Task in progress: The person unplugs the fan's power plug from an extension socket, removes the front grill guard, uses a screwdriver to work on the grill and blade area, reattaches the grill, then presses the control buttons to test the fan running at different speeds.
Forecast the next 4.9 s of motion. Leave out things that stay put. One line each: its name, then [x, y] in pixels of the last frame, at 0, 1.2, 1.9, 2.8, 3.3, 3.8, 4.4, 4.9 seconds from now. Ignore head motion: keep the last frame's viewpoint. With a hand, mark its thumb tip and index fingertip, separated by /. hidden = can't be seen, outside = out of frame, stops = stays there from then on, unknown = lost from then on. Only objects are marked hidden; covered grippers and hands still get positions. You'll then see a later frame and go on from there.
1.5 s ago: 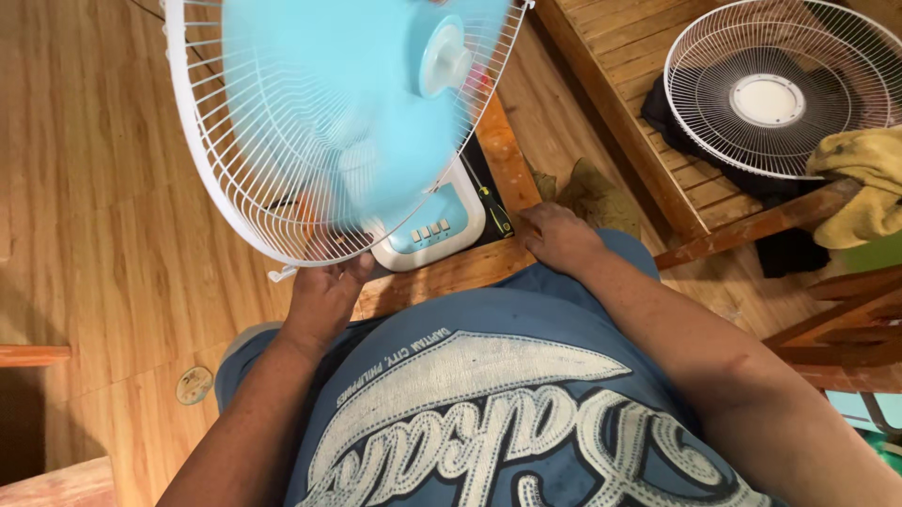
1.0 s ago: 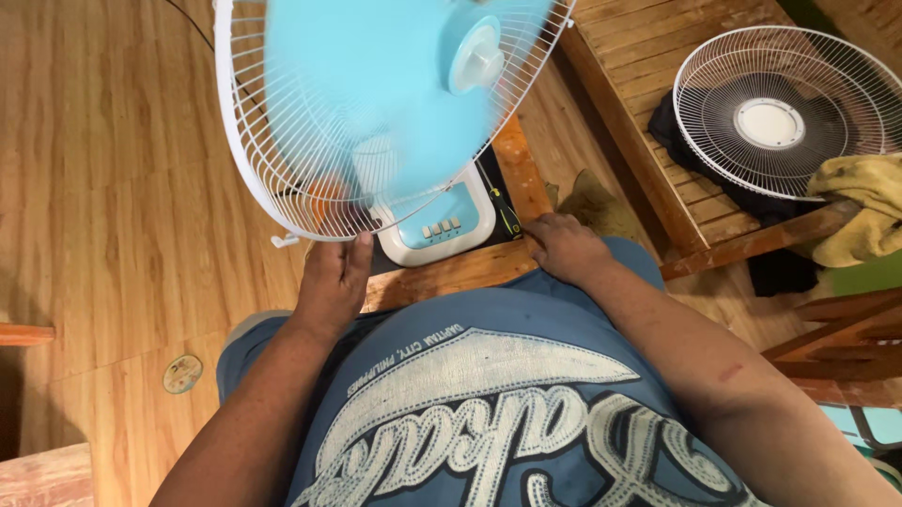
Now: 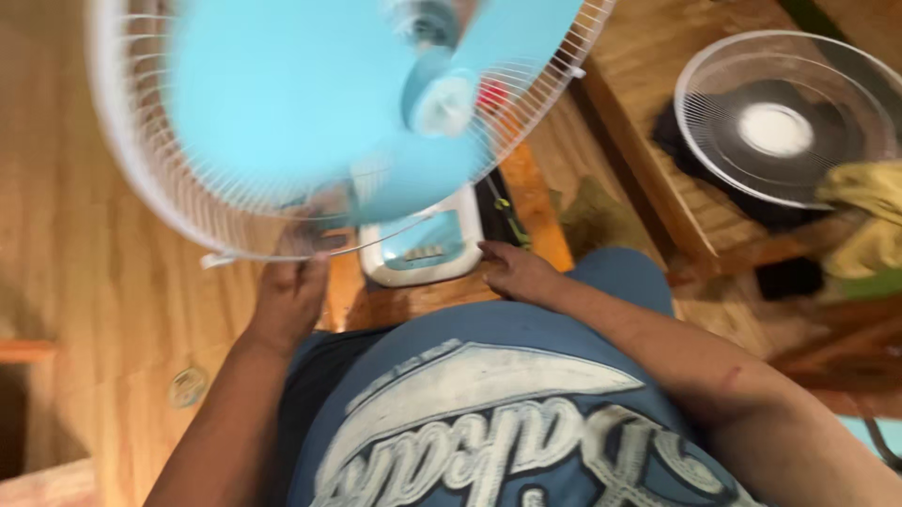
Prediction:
white wire front fan grill: [779, 125] [812, 99] outside [734, 161] [820, 141] outside [872, 184] [826, 178]
left hand: [320, 257]/[317, 234] [372, 316]/[376, 287] [483, 310]/[503, 271] [411, 241]/[421, 174] [484, 189]/[459, 85] unknown
right hand: [483, 276]/[477, 240] [757, 173]/[741, 164] [739, 187]/[746, 156] [781, 222]/[748, 194] [893, 203]/[882, 162] outside outside outside

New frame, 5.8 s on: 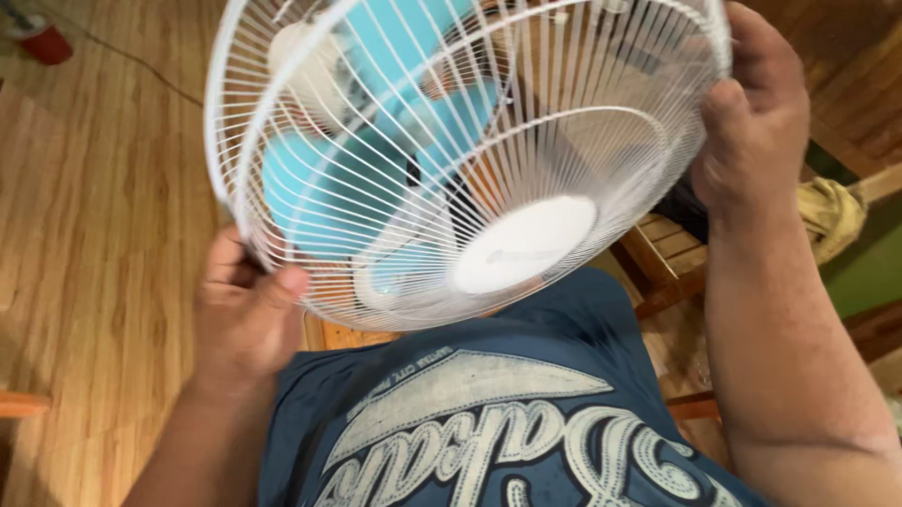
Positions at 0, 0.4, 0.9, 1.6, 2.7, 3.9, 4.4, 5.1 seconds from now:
white wire front fan grill: [496, 190] [539, 174] [563, 187] [411, 148] [416, 165] [438, 128] [434, 123] [375, 125]
white desk fan with blue blades: [381, 155] [381, 155] [381, 155] [381, 155] [381, 155] [373, 143] [377, 127] [361, 129]
left hand: [288, 273]/[276, 224] [373, 320]/[346, 268] [420, 331]/[359, 254] [336, 276]/[208, 203] [345, 288]/[222, 232] [354, 272]/[215, 206] [362, 248]/[206, 153] [240, 224]/[145, 126]
right hand: [725, 108]/[718, 22] [657, 190]/[633, 153] [660, 148]/[633, 146] [570, 65]/[543, 40] [552, 86]/[528, 67] [544, 81]/[511, 77] [541, 77]/[518, 74] [526, 133]/[529, 109]

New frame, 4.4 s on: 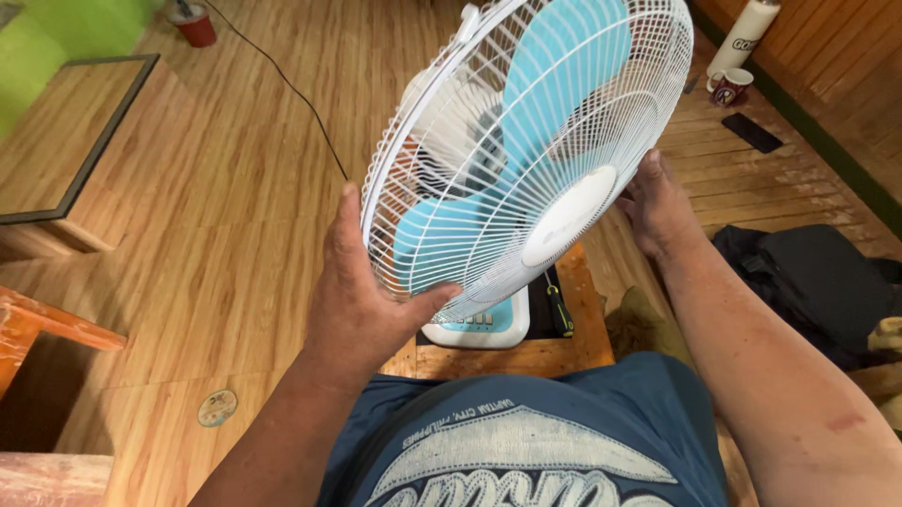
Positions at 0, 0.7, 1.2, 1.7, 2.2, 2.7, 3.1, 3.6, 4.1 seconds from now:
white wire front fan grill: [543, 183] [487, 177] [472, 191] [474, 185] [468, 189] [461, 186] [452, 180] [449, 185] [471, 190]
white desk fan with blue blades: [493, 183] [481, 183] [479, 199] [473, 202] stops
left hand: [458, 295]/[345, 189] [352, 250]/[291, 149] [325, 248]/[278, 136] [360, 232]/[296, 132] [344, 237]/[286, 142] [334, 242]/[269, 144] [336, 252]/[259, 141] [325, 260]/[249, 147] [341, 253]/[275, 152]
right hand: [656, 152]/[626, 140] [633, 207]/[634, 179] [628, 230]/[646, 195] [626, 214]/[629, 185] [631, 215]/[625, 182] [687, 186]/[637, 163] [644, 225]/[624, 196] [623, 237]/[626, 195] [621, 227]/[612, 197]

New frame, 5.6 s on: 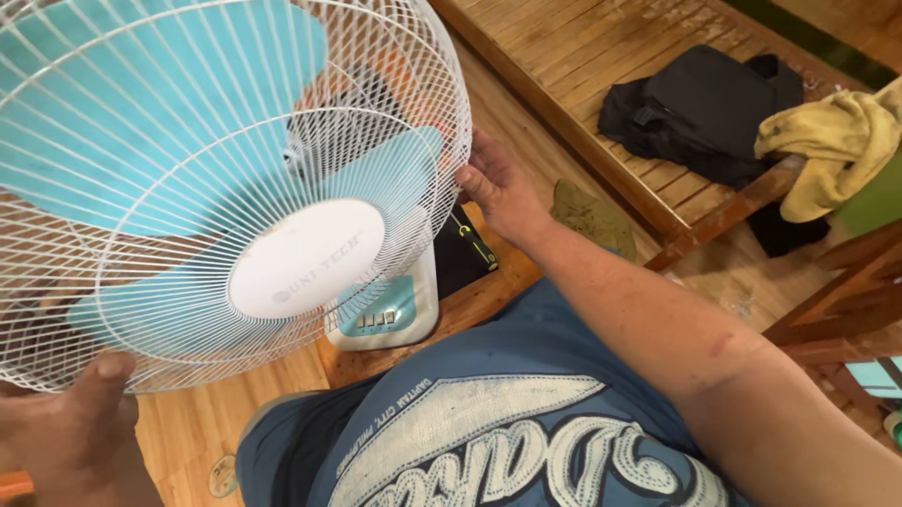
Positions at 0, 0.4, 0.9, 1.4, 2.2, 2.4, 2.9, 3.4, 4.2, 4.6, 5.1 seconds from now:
white wire front fan grill: [261, 197] [259, 202] [259, 201] [257, 208] [254, 210] [241, 214] [252, 215] [237, 214] [258, 197] [223, 213] [236, 201]
green and yellow screwdriver: [469, 235] [469, 235] [469, 235] hidden hidden hidden [468, 239] [462, 255] [511, 123] [512, 184] [482, 216]
left hand: [130, 364]/[47, 311] [129, 365]/[41, 309] [136, 354]/[48, 296] [128, 351]/[38, 291] [116, 360]/[20, 295] unknown
right hand: [462, 174]/[457, 128] [459, 179]/[456, 130] [464, 173]/[454, 133] [472, 131]/[425, 155] [459, 153]/[432, 162] [456, 151]/[428, 159] [485, 240]/[466, 235] [477, 252]/[457, 247] [511, 122]/[501, 127] [504, 181]/[493, 166] [487, 200]/[478, 197]

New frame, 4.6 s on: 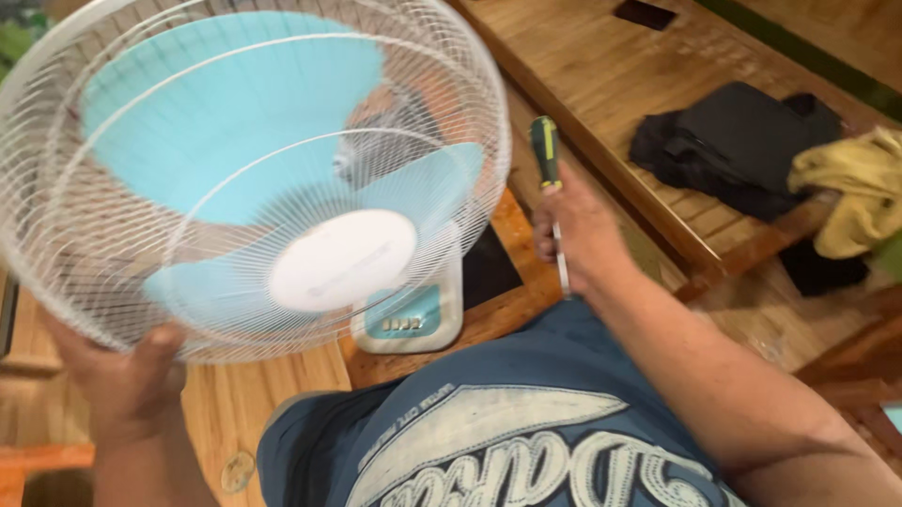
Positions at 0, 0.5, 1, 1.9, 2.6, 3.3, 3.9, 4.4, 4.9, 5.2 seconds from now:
white wire front fan grill: [289, 204] [295, 196] [291, 194] [312, 201] [316, 198] [308, 199] [297, 202] [290, 200] [296, 200] [310, 193]
green and yellow screwdriver: [552, 197] [518, 228] [525, 217] outside outside outside outside outside outside outside
left hand: [164, 334]/[68, 262] [188, 318]/[116, 269] [181, 322]/[80, 263] [173, 320]/[89, 248] [187, 317]/[96, 246] [188, 315]/[104, 258] [187, 316]/[99, 247] [107, 279]/outside outside outside
right hand: [545, 195]/[535, 180] [526, 212]/[517, 209] [528, 212]/[520, 188] outside outside outside outside outside outside outside

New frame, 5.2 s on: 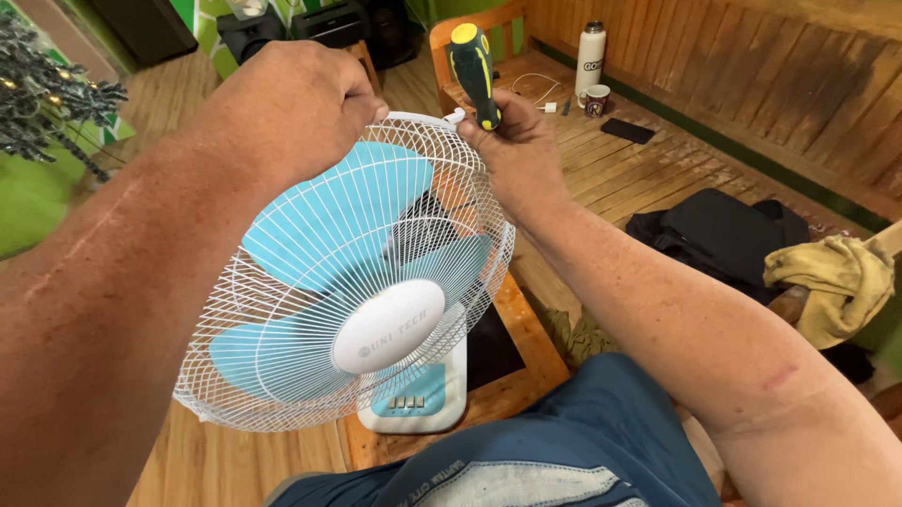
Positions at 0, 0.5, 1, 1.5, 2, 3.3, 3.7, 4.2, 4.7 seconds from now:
white wire front fan grill: [359, 279] [357, 288] [350, 290] [347, 289] [348, 290] [328, 295] [331, 291] [331, 291] [373, 257]
green and yellow screwdriver: [482, 99] [501, 107] [503, 84] [482, 123] [537, 66] [499, 108] [427, 115] [162, 336] [87, 314]
left hand: [378, 112]/[357, 110] [379, 112]/[353, 113] [376, 115]/[336, 121] [375, 114]/[344, 112] [375, 119]/[344, 120] [371, 106]/[350, 102] [303, 53]/[278, 27] [189, 339]/[227, 277] [126, 317]/[123, 296]
right hand: [462, 129]/[467, 102] [507, 132]/[503, 78] [530, 107]/[508, 70] [500, 94]/[498, 78] [529, 110]/[514, 72] [503, 136]/[491, 86] [431, 155]/[414, 90] [256, 351]/[213, 293] [242, 143]/[263, 128]

